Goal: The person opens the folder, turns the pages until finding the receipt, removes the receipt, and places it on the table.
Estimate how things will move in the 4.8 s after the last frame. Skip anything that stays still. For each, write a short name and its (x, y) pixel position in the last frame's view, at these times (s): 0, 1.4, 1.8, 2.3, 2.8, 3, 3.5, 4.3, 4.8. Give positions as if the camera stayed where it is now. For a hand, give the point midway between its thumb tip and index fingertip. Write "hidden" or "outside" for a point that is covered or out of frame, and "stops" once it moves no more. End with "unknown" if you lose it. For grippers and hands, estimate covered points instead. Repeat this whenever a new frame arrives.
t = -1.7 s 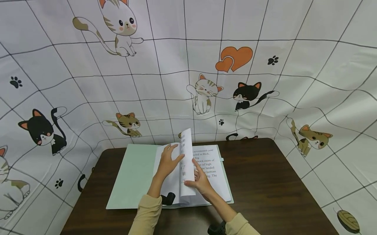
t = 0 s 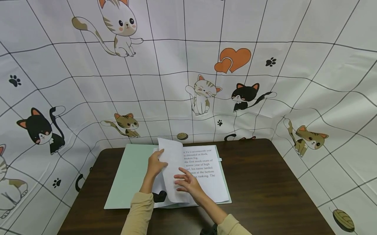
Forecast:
white printed page: (173, 170) (165, 176) stops
left hand: (163, 157) (153, 172) (151, 172) (154, 172) (155, 175) stops
right hand: (176, 173) (206, 163) (207, 164) (209, 163) (211, 160) (211, 158) (215, 156) (213, 156) (209, 152)

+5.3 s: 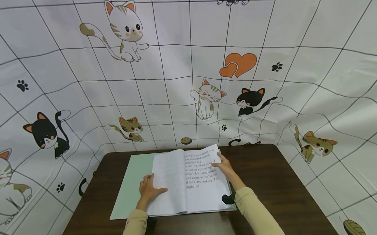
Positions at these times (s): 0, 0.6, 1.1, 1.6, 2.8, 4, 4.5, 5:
white printed page: (205, 179) (205, 178) (205, 178) (205, 178) (202, 174) (198, 174) stops
right hand: (213, 158) (213, 156) (212, 157) (210, 158) (205, 159) (199, 162) (197, 166) (195, 167)

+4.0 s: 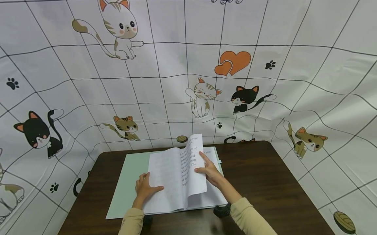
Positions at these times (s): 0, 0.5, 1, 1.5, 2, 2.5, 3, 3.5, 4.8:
white printed page: (194, 171) (193, 170) (193, 169) (191, 168) (190, 168) (189, 168) (188, 168) (185, 168) (182, 169)
left hand: (154, 179) (154, 179) (154, 179) (154, 179) (154, 180) (158, 178) (165, 162) (173, 149) (184, 149)
right hand: (195, 160) (193, 163) (192, 165) (191, 166) (191, 168) (189, 170) (188, 171) (185, 171) (182, 175)

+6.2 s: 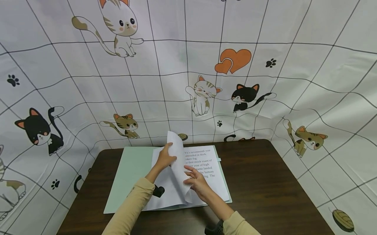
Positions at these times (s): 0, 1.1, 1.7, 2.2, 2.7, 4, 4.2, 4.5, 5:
white printed page: (178, 168) (172, 173) (168, 176) (167, 179) stops
left hand: (172, 150) (162, 158) (157, 165) (156, 169) (156, 171) (156, 176) stops
right hand: (182, 173) (192, 169) (197, 168) (201, 166) (209, 162) (214, 159) (214, 158) (215, 157) (213, 154)

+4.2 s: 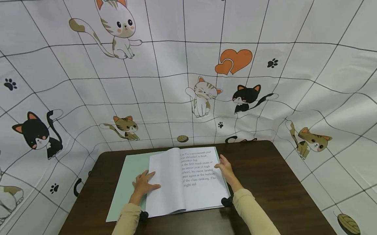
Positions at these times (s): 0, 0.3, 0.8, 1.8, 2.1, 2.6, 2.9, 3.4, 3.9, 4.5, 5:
right hand: (215, 160) (216, 158) (214, 156) (209, 153) (208, 152) (207, 151) (205, 152) (204, 155) (204, 158) (202, 160) (203, 164)

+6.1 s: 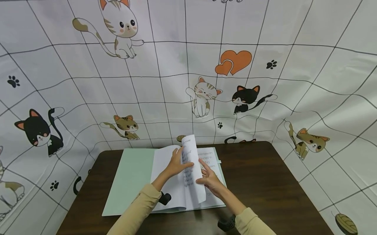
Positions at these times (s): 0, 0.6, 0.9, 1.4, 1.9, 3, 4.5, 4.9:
white printed page: (194, 171) (191, 170) (190, 170) (189, 171) (186, 171) (176, 173) (167, 179) (166, 180)
left hand: (186, 154) (190, 152) (192, 151) (190, 149) (182, 150) (167, 157) (157, 177) (157, 178)
right hand: (196, 169) (192, 171) (191, 172) (189, 172) (185, 173) (190, 170) (210, 160) (214, 157)

